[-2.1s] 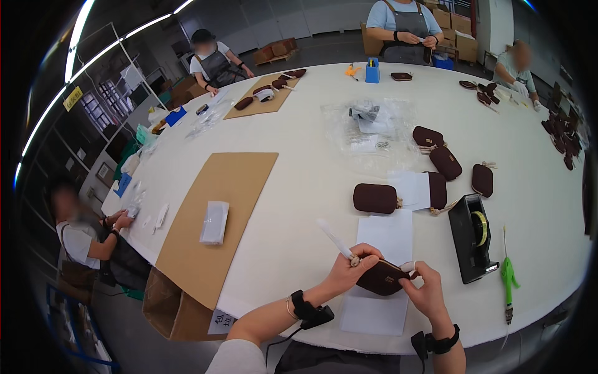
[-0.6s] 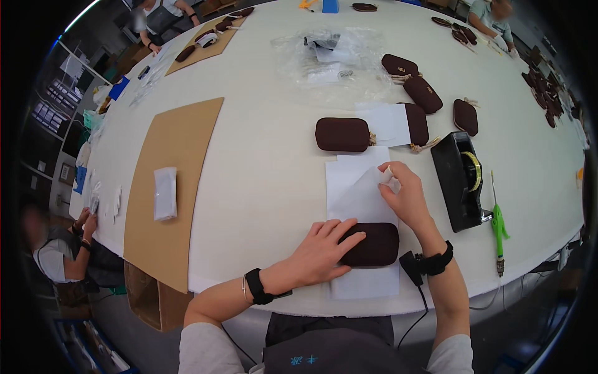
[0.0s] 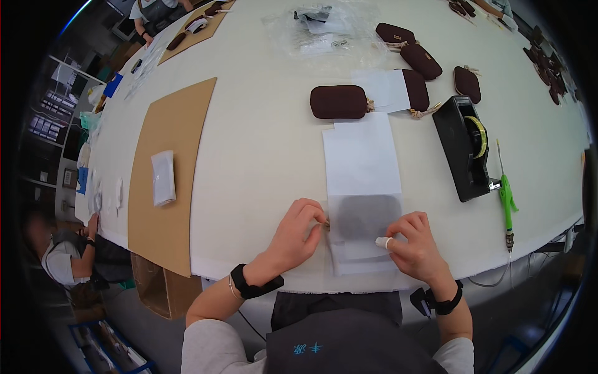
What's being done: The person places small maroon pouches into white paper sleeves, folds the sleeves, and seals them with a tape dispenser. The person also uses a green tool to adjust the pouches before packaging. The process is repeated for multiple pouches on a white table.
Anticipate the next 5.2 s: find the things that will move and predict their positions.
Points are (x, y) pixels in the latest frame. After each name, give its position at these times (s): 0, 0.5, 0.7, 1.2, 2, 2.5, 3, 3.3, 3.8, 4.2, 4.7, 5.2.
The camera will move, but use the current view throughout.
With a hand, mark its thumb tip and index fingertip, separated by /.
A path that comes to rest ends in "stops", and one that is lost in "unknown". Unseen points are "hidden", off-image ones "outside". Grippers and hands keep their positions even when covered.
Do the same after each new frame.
left hand: (320, 229)/(323, 217) (351, 246)/(357, 232) (348, 244)/(356, 232) (325, 259)/(336, 259) (353, 245)/(353, 245) (354, 247)/(355, 245) (357, 243)/(355, 245) (356, 242)/(354, 243) (357, 242)/(355, 242) (352, 244)/(357, 234) (328, 231)/(330, 214) (326, 241)/(321, 221)
right hand: (394, 245)/(384, 243) (389, 259)/(381, 258) (381, 255)/(375, 253) (372, 246)/(363, 243) (387, 252)/(374, 240) (387, 252)/(376, 239) (385, 291)/(385, 276) (378, 293)/(379, 267) (386, 285)/(382, 270) (387, 232)/(391, 226) (388, 217)/(392, 215) (388, 214)/(394, 215)

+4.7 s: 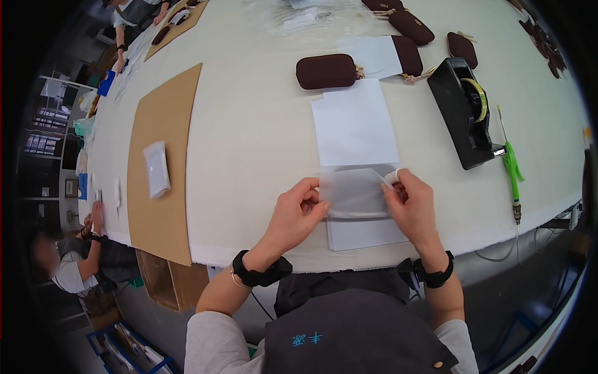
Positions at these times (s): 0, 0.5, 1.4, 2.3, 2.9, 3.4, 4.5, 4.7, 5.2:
large white tissue paper sheet: (357, 193) (357, 191) (359, 192) (363, 211) (363, 206) (363, 208) (359, 206) stops
left hand: (325, 206)/(325, 188) (324, 217)/(317, 196) (345, 235)/(359, 212) (326, 199)/(336, 181) (327, 224)/(336, 220) (343, 213)/(353, 194) (322, 232)/(333, 230) (332, 230)/(341, 227) (348, 221)/(345, 220)
right hand: (387, 188)/(391, 186) (387, 185)/(393, 186) (385, 185)/(397, 180) (413, 260)/(406, 262) (388, 215)/(383, 204) (388, 230)/(381, 222) (367, 217)/(364, 212) (367, 216)/(364, 211) (379, 221)/(371, 211)

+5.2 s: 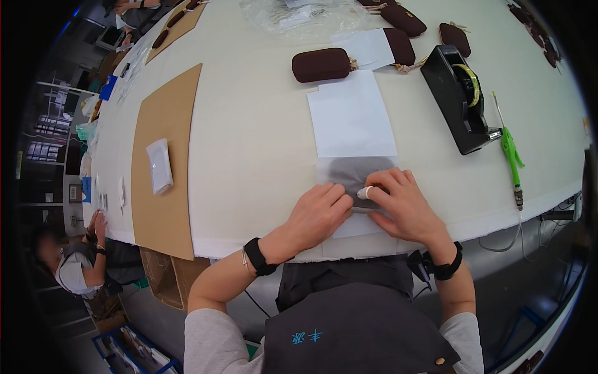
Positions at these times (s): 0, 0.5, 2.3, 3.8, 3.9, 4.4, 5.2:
large white tissue paper sheet: (358, 192) (363, 196) (357, 181) (359, 182) (359, 182) (361, 182) (365, 180)
piece of clear tape: hidden hidden hidden (493, 128) (496, 137) (479, 158) (372, 155)
left hand: (348, 210)/(344, 208) (355, 208)/(349, 207) (316, 197)/(314, 170) (351, 234)/(361, 198) (350, 234)/(361, 198) (353, 233)/(365, 198) (355, 225)/(368, 197)
right hand: (378, 209)/(369, 198) (384, 260)/(383, 244) (384, 176)/(389, 160) (499, 127)/(506, 123) (498, 140)/(507, 134) (477, 161)/(489, 155) (382, 144)/(386, 127)

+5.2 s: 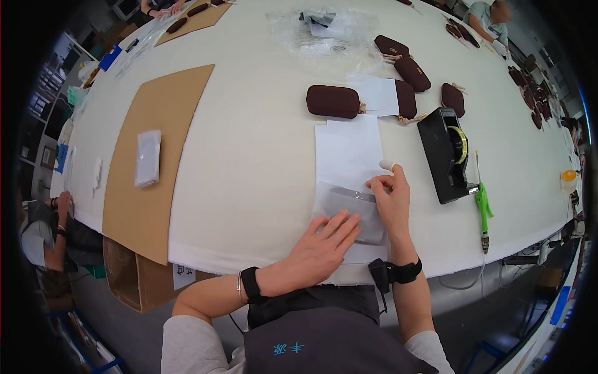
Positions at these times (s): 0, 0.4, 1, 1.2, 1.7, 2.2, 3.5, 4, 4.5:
maroon zip pouch: (354, 215) (358, 217) (264, 166) (165, 157) stops
large white tissue paper sheet: (354, 215) (358, 217) (263, 168) (165, 157) stops
maroon zip pouch: (333, 101) (333, 101) (333, 101) (333, 101) (336, 103) (361, 153) (396, 302) (393, 302) (391, 298)
green air blow gun: (483, 205) (483, 205) (483, 205) (483, 205) (483, 205) (483, 205) (397, 370) (400, 353) (379, 361)
left hand: (339, 254)/(355, 230) (345, 227)/(354, 200) (256, 170)/(252, 162) (170, 158)/(168, 157) (328, 123)/(337, 85) (348, 116)/(387, 133) (411, 277)/(412, 296) (407, 277)/(410, 295) (404, 268)/(408, 289)
right hand: (372, 185)/(378, 170) (376, 190)/(375, 177) (394, 182)/(394, 179) (388, 184)/(388, 181) (383, 190)/(383, 182) (471, 225)/(476, 213) outside/(406, 370) (400, 366)/(407, 357) (383, 373)/(390, 363)

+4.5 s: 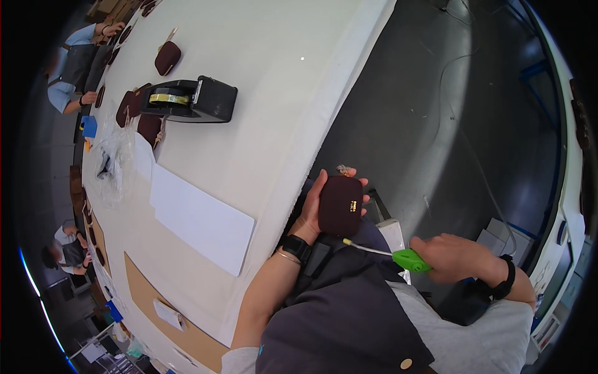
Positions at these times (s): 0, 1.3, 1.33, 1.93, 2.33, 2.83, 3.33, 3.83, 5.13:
maroon zip pouch: (340, 206) (347, 206) (347, 207) (348, 202) (360, 206) (192, 276) (199, 266) (205, 250) (197, 269)
green air blow gun: (412, 261) (435, 241) (432, 247) (434, 232) (463, 184) (255, 30) (258, 45) stops
small white tissue paper piece: hidden hidden hidden hidden hidden (148, 155) (148, 155) (156, 154) (190, 193)
left hand: (320, 168)/(355, 170) (343, 173)/(343, 181) (344, 174)/(344, 181) (339, 170)/(340, 177) (371, 172)/(365, 177) (183, 224)/(197, 219) (198, 221)/(211, 213) (206, 224)/(213, 212) (196, 220)/(202, 210)
right hand: (431, 266)/(425, 250) (447, 257)/(443, 239) (447, 259)/(441, 241) (446, 245)/(441, 228) (455, 207)/(453, 188) (255, 43)/(256, 22) (158, 163)/(144, 163) (162, 155)/(161, 153) (198, 178)/(180, 177)

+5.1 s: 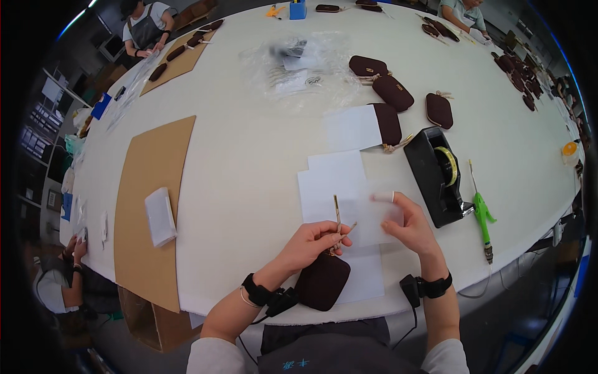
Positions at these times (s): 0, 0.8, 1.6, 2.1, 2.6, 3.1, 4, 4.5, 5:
maroon zip pouch: (322, 281) (328, 284) (324, 287) (325, 292) (326, 291) (328, 292) (328, 293) (335, 288) (333, 290)
small white tissue paper piece: (368, 220) (359, 221) (356, 239) (355, 229) (358, 230) (360, 228) (361, 227) (370, 223) (367, 226)
left hand: (341, 235)/(348, 232) (342, 237)/(350, 230) (338, 240)/(338, 243) (349, 259)/(351, 242) (351, 243)/(348, 250) (355, 250)/(352, 246) (354, 243)/(352, 245) (347, 246)/(347, 240) (350, 256)/(359, 250)
right hand: (387, 222)/(377, 199) (374, 238)/(362, 216) (363, 244)/(356, 232) (363, 231)/(364, 228) (370, 240)/(370, 231) (371, 229)/(373, 226) (365, 237)/(364, 234) (369, 231)/(368, 231) (368, 233)/(368, 234)

